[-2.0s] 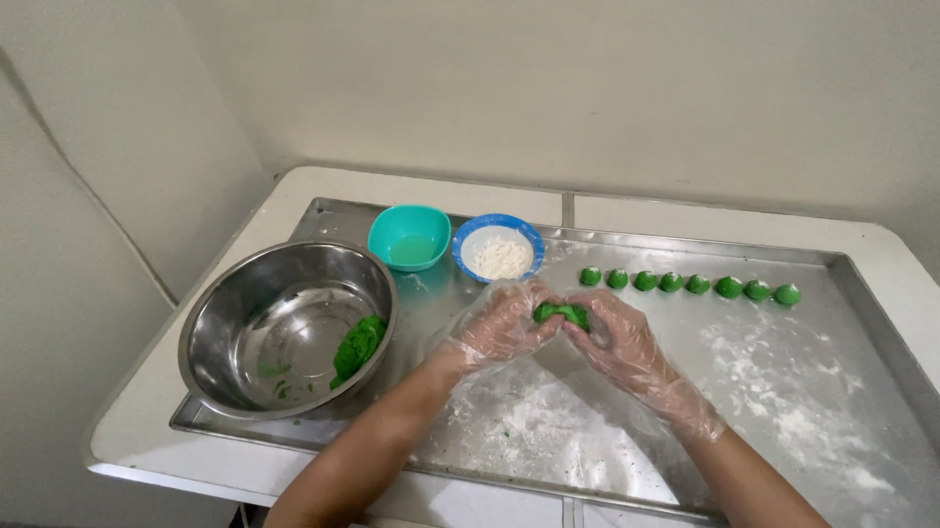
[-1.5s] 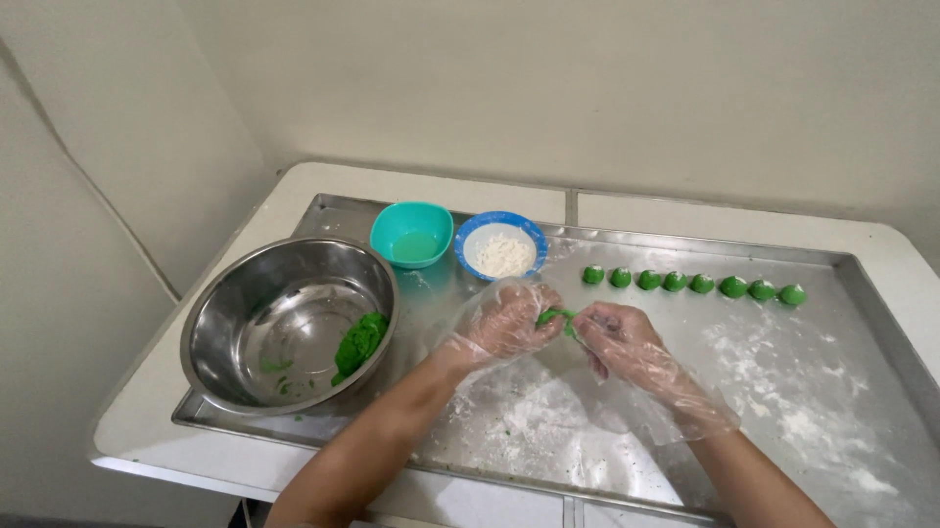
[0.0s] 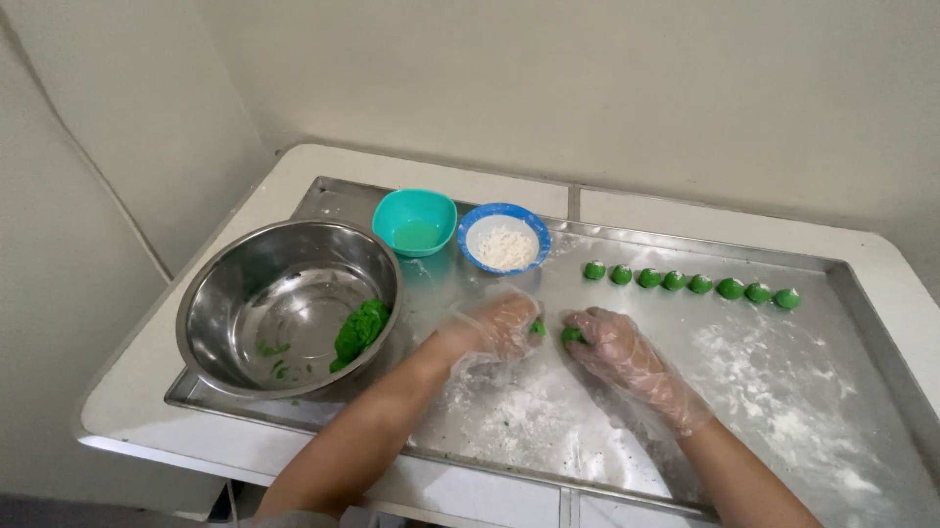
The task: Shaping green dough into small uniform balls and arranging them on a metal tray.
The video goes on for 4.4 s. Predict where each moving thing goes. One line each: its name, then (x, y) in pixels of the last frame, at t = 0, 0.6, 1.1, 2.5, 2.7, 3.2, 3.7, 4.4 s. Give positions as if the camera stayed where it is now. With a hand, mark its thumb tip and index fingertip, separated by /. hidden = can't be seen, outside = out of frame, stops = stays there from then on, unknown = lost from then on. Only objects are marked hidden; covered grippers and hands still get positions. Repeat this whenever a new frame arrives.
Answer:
small green dough ball: (571, 336) (617, 311) hidden hidden hidden hidden hidden hidden
left hand: (549, 328)/(548, 314) (532, 299)/(537, 288) (515, 297)/(520, 284) (497, 324)/(488, 330) (497, 319)/(490, 323) (502, 314)/(500, 311) (503, 315)/(507, 307) (496, 327)/(505, 317)
right hand: (569, 339)/(565, 322) (608, 279)/(602, 302) (604, 316)/(599, 321) (536, 387)/(524, 346) (539, 341)/(530, 310) (564, 389)/(565, 343) (562, 327)/(547, 299) (538, 344)/(530, 316)

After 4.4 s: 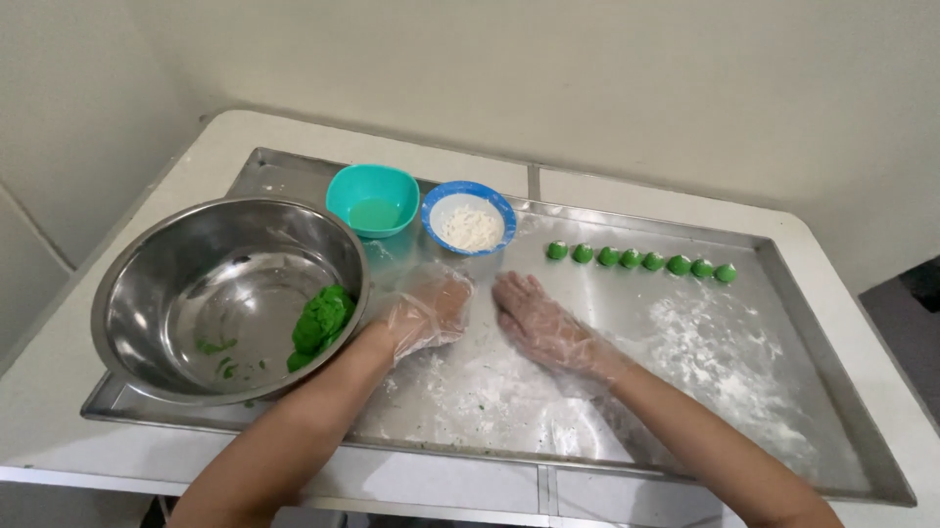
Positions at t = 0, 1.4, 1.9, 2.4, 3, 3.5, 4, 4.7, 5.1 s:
left hand: (455, 308)/(463, 298) (451, 309)/(459, 312) (455, 302)/(456, 308) (453, 298)/(446, 310) (443, 284)/(427, 286) (459, 292)/(448, 310) (459, 308)/(456, 311) (467, 305)/(463, 305) (475, 308)/(469, 305)
right hand: (500, 323)/(491, 296) (485, 350)/(476, 308) (544, 344)/(532, 303) (512, 308)/(506, 276) (494, 326)/(482, 291) (495, 355)/(496, 316) (522, 321)/(517, 290) (514, 324)/(512, 291) (513, 349)/(487, 318)

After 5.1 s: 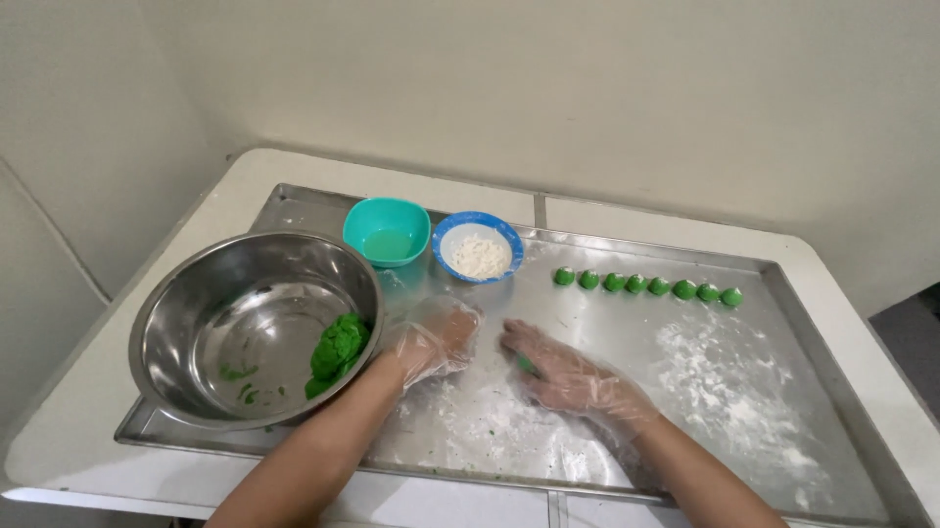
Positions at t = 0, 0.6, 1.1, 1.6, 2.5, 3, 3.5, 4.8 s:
small green dough ball: (524, 364) (534, 338) (532, 339) (536, 338) (538, 329) stops
left hand: (487, 332)/(481, 329) (497, 334)/(490, 330) (531, 346)/(531, 334) (534, 346)/(531, 330) (539, 348)/(539, 320) (534, 327)/(534, 313) (538, 335)/(534, 319) (547, 347)/(541, 317)
right hand: (525, 372)/(499, 342) (524, 361)/(525, 325) (524, 350)/(523, 319) (526, 342)/(528, 320) (525, 338)/(538, 308) (527, 337)/(532, 304) (527, 333)/(536, 310) (529, 332)/(541, 311)

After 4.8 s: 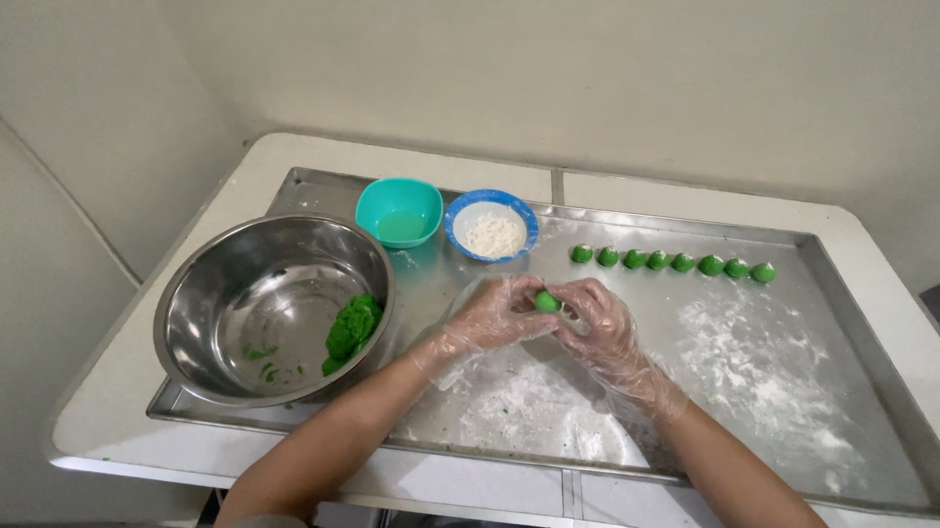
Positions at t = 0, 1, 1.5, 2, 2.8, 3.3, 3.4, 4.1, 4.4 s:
small green dough ball: (546, 302) (557, 300) (552, 296) (556, 299) (558, 308) (743, 224) (785, 219) (830, 244) (793, 281)
left hand: (561, 327)/(555, 295) (566, 311)/(563, 293) (553, 302)/(557, 290) (543, 291)/(554, 280) (510, 294)/(530, 283) (461, 293)/(491, 297) (468, 293)/(497, 295) (485, 303)/(502, 287) (496, 308)/(506, 289)
right hand: (542, 311)/(554, 289) (550, 306)/(558, 285) (550, 304)/(558, 284) (546, 307)/(555, 283) (538, 314)/(548, 287) (698, 239)/(722, 216) (739, 228)/(763, 210) (794, 247)/(822, 234) (767, 289)/(788, 272)

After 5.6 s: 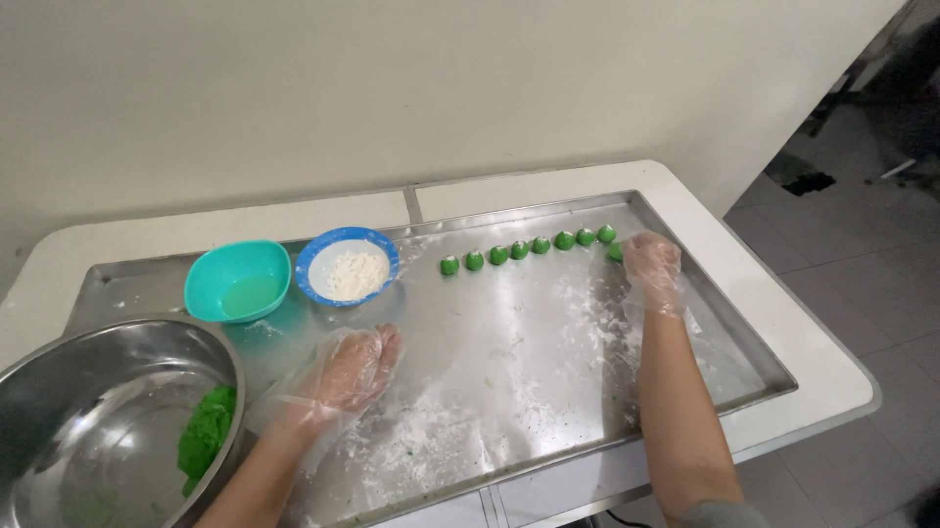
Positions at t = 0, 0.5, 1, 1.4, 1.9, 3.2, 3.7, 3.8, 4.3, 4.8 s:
small irregular green dough piece: hidden hidden hidden (388, 330) (401, 318) (400, 356) (400, 356) (400, 356) (400, 356) hidden
large green dough lump: (206, 434) (206, 434) (206, 434) (206, 434) (206, 434) (222, 430) (212, 433) (206, 416) (392, 279) (435, 311)
left hand: (398, 347)/(386, 359) (381, 366)/(389, 364) (403, 354)/(409, 363) (382, 327)/(389, 334) (405, 341)/(403, 349) (228, 422)/(212, 411) (238, 431)/(231, 390) (223, 417)/(218, 377) (408, 315)/(381, 233) (455, 346)/(433, 284)
right hand: (629, 243)/(634, 237) (629, 247)/(634, 240) (579, 218)/(573, 209) (452, 291)/(444, 280) (399, 286)/(391, 275) (475, 261)/(481, 259) (474, 270)/(488, 268) (474, 271)/(486, 266) (435, 326)/(428, 265) (433, 328)/(432, 298)

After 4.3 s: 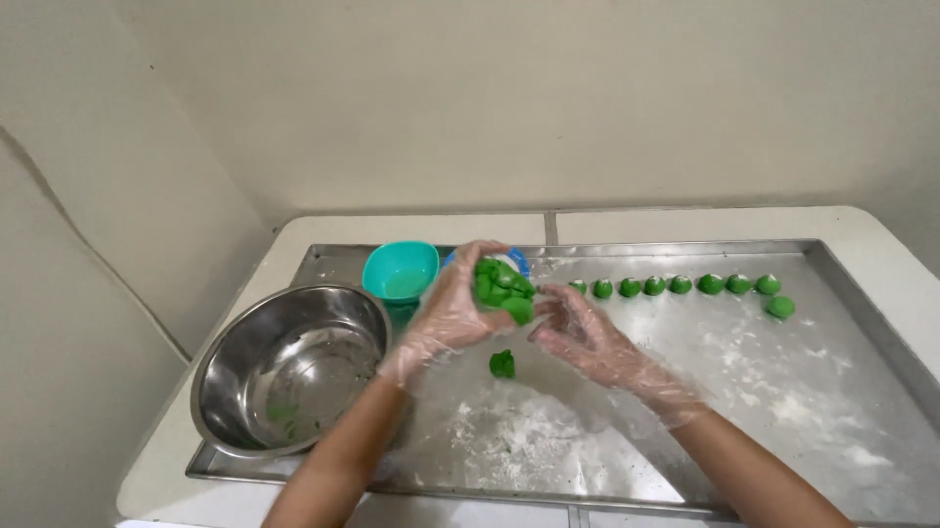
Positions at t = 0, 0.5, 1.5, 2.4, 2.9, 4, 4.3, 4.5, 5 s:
large green dough lump: (502, 290) (540, 330) (533, 337) (585, 325) (572, 348) (549, 317) (580, 314) (583, 324) (550, 328)
left hand: (508, 322)/(498, 248) (550, 365)/(541, 303) (547, 322)/(536, 309) (588, 401)/(558, 290) (582, 395)/(579, 298) (533, 302)/(534, 300) (524, 296)/(539, 297) (537, 327)/(533, 295) (567, 392)/(557, 286)
right hand: (532, 340)/(538, 284) (533, 343)/(539, 316) (508, 380)/(535, 288) (569, 318)/(585, 285) (582, 302)/(558, 309) (515, 355)/(559, 280) (550, 336)/(573, 291) (552, 342)/(568, 308) (545, 330)/(541, 289)

